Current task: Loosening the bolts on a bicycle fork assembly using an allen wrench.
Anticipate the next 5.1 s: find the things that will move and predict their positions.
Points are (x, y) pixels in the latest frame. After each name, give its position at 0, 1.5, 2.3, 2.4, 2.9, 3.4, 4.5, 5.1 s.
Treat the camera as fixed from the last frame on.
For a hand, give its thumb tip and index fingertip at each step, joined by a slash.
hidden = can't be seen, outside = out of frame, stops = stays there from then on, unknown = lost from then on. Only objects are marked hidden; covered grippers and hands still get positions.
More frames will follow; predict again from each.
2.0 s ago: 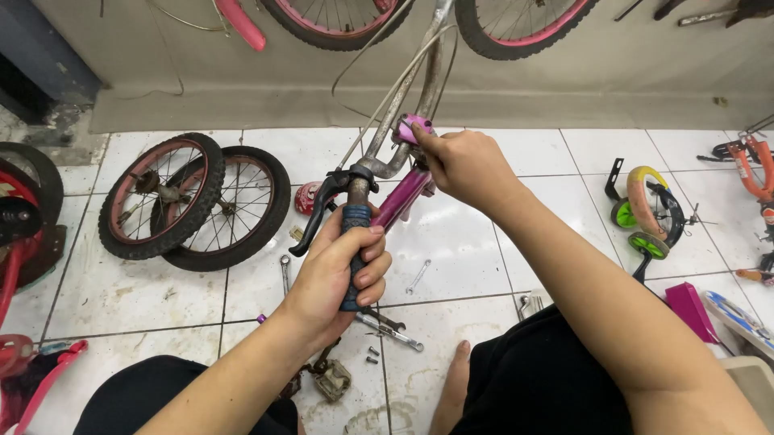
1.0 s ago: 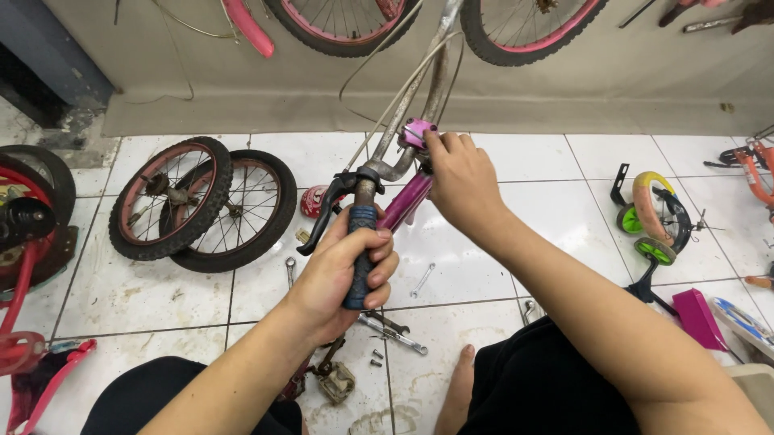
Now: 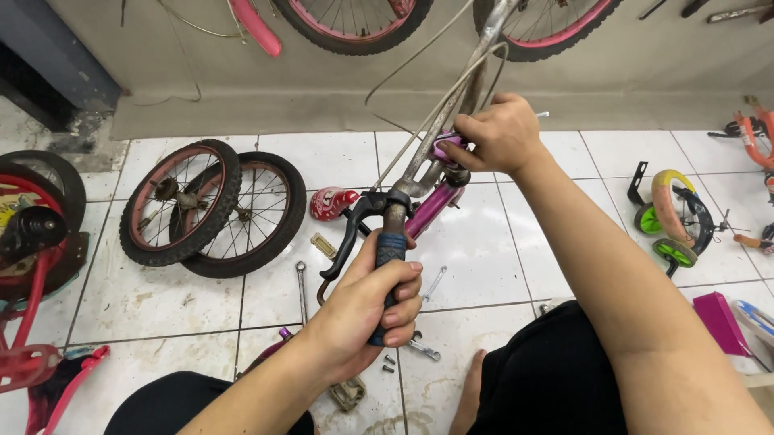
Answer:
silver allen wrench: (490, 127) (470, 126) (479, 119) (477, 120) (491, 126) (491, 120) (482, 116) (471, 107)
magenta bicycle frame with handlebar: (438, 181) (445, 191) (440, 191) (439, 193) (453, 190) (457, 193) (456, 197) (453, 200)
left hand: (420, 270)/(405, 257) (403, 255)/(400, 242) (400, 251)/(398, 231) (401, 256)/(400, 237) (422, 268)/(412, 266) (433, 284)/(423, 269) (406, 266)/(401, 253) (408, 268)/(410, 244)
right hand: (441, 141)/(474, 138) (489, 123)/(479, 122) (511, 117)/(514, 108) (512, 113)/(501, 118) (538, 81)/(458, 94) (523, 64)/(471, 103) (503, 106)/(506, 108) (470, 111)/(466, 108)

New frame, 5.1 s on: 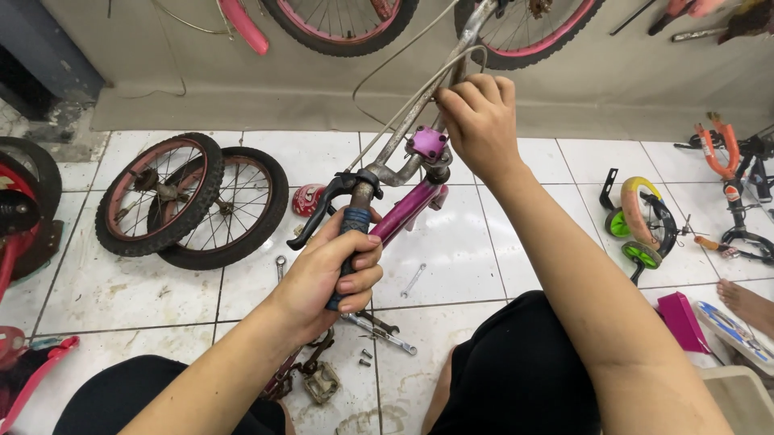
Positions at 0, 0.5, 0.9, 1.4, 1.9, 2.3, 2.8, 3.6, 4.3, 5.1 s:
silver allen wrench: (443, 97) (441, 165) (409, 127) (402, 132) (406, 126) (410, 120) hidden hidden hidden hidden
magenta bicycle frame with handlebar: (420, 176) (405, 170) (399, 169) (395, 175) (393, 174) (404, 166) (401, 165) (405, 171) stops
left hand: (376, 240)/(380, 219) (367, 228)/(371, 209) (367, 229)/(369, 212) (366, 224)/(363, 213) (362, 218)/(354, 207) (359, 220)/(357, 203) (361, 222)/(361, 203) (367, 232)/(369, 212) stops
right hand: (442, 100)/(438, 98) (413, 144)/(412, 132) (409, 137)/(405, 127) (396, 139)/(400, 137) (407, 125)/(410, 135) (410, 123)/(405, 124) (405, 128)/(402, 121) (408, 132)/(409, 130) (407, 133)/(404, 127) (404, 137)/(400, 131)

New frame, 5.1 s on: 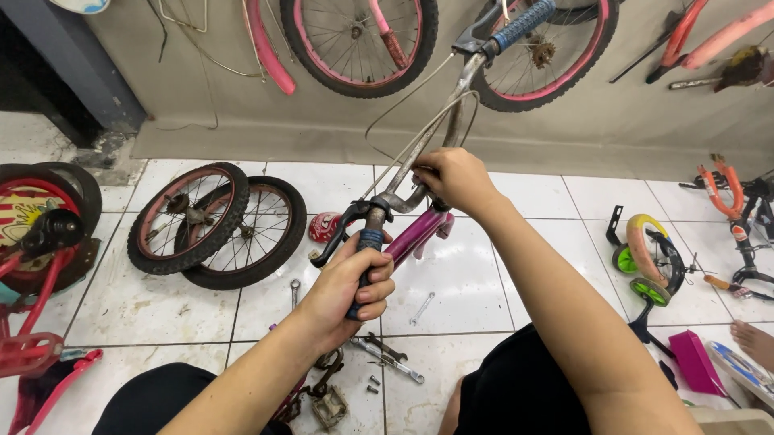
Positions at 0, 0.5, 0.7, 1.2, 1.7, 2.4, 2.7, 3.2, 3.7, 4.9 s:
silver allen wrench: hidden (486, 192) (492, 194) (458, 178) (464, 180) (459, 170) (462, 168) (461, 165) (467, 165) (477, 144)
magenta bicycle frame with handlebar: (420, 204) (418, 203) (418, 199) (422, 200) (437, 204) (425, 190) (427, 188) (425, 187) (429, 187) (441, 193)
left hand: (387, 258)/(388, 241) (387, 255)/(388, 240) (382, 249)/(383, 235) (377, 244)/(379, 230) (402, 265)/(389, 256) (396, 261)/(393, 246) (398, 267)/(394, 250) (404, 269)/(396, 253) (409, 264)/(404, 248) (412, 274)/(419, 247)
right hand: (418, 174)/(415, 168) (413, 176)/(412, 174) (416, 175)/(411, 162) (455, 197)/(444, 222) (528, 153)/(473, 150) (497, 135)/(452, 130) (499, 130)/(450, 136) (501, 132)/(439, 138) (520, 132)/(472, 124) (512, 107)/(483, 104)

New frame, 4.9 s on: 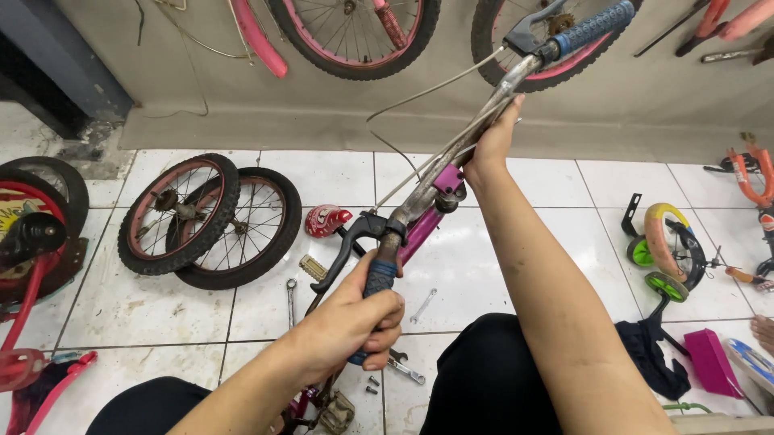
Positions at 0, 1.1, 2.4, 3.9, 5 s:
silver allen wrench: (481, 138) (468, 110) (401, 149) (488, 175) (450, 184)
magenta bicycle frame with handlebar: (435, 208) (382, 205) (382, 203) (395, 209) (399, 207)
left hand: (401, 305)/(411, 270) (335, 251)/(335, 227) (348, 262)/(346, 231) (366, 276)/(363, 243) (360, 254)/(363, 241)
right hand: (522, 96)/(489, 90) (402, 145)/(402, 143) (409, 156)/(402, 147) (403, 158)/(403, 155) (416, 189)/(420, 233)

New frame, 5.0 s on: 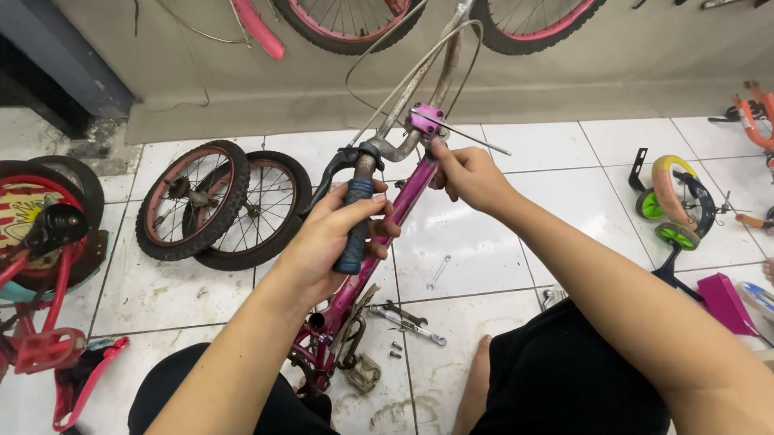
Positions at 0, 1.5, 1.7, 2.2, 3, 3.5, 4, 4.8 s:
silver allen wrench: (462, 133) (435, 117) (482, 107) (479, 109) (482, 114) (468, 104) (472, 104) (491, 97)
magenta bicycle frame with handlebar: (416, 156) (429, 153) (436, 150) (434, 147) (438, 151) (423, 144) (423, 151) (443, 160)
left hand: (385, 196)/(385, 187) (390, 191)/(396, 201) (395, 196)/(387, 206) (389, 190)/(394, 200) (387, 186)/(399, 199) (383, 186)/(367, 206) (393, 195)/(386, 206) (427, 224)/(417, 228)
right hand: (430, 141)/(436, 186) (443, 111)/(460, 128) (449, 104)/(473, 121) (444, 113)/(461, 116) (443, 127)/(460, 133) (507, 103)/(468, 102) (526, 64)/(458, 73) (523, 50)/(492, 79)

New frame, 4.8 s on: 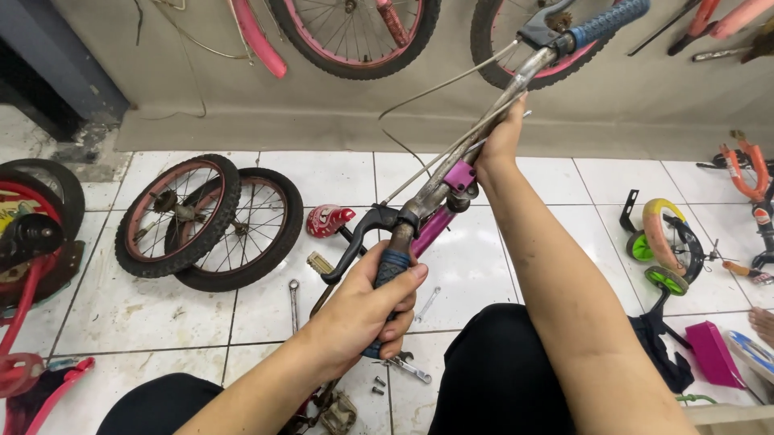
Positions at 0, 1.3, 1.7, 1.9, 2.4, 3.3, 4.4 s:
silver allen wrench: (493, 135) (484, 101) (486, 102) (481, 104) (433, 125) (416, 144) (466, 164)
magenta bicycle frame with handlebar: (444, 204) (411, 194) (409, 192) (414, 192) (416, 193) (417, 193) (425, 199)
left hand: (424, 270)/(413, 272) (357, 232)/(352, 250) (358, 232)/(350, 255) (361, 234)/(351, 254) (359, 233)/(352, 258) (362, 238)/(360, 260) (387, 261)/(377, 259)
right hand: (528, 92)/(495, 117) (416, 139)/(420, 137) (421, 140)/(417, 135) (423, 139)/(421, 133) (436, 131)/(436, 125) (425, 155)/(423, 148) (419, 160)/(427, 157)

